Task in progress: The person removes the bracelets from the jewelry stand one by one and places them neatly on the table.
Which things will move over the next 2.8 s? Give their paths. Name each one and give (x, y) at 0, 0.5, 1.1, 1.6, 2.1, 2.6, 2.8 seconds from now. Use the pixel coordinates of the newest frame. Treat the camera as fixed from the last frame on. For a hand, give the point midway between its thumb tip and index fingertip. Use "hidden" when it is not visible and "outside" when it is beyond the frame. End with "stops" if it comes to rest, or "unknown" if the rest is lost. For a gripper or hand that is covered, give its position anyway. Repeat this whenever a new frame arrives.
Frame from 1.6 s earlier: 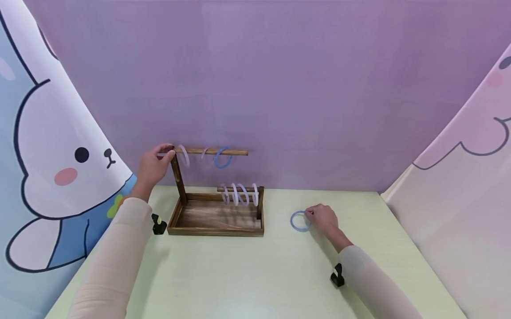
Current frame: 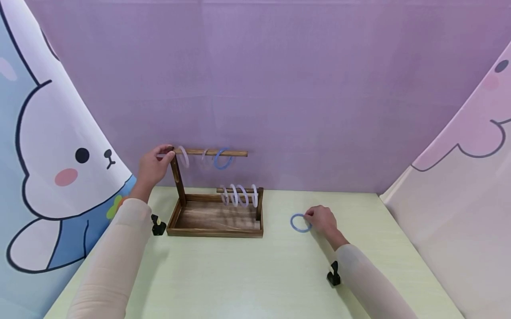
right hand: (304, 218) (304, 213) (290, 192) (271, 179) (248, 170) (228, 166) (223, 163)

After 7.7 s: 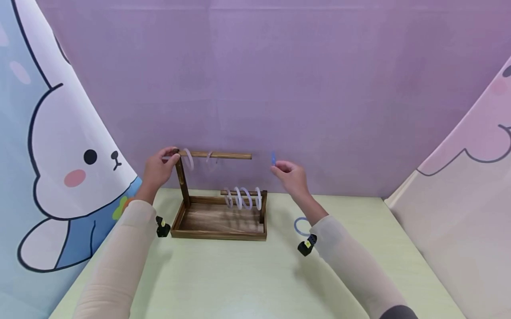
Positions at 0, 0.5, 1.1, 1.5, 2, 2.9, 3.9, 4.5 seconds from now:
blue bangle bracelet: (274, 161) (284, 177) (296, 194) (306, 203) (317, 212) (323, 224) (326, 226) (328, 227)
right hand: (270, 168) (282, 183) (293, 201) (303, 209) (313, 219) (320, 233) (322, 235) (324, 236)

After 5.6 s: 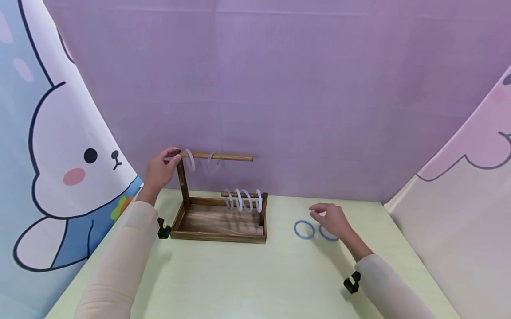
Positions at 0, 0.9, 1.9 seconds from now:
right hand: (309, 212) (272, 185) (227, 166)

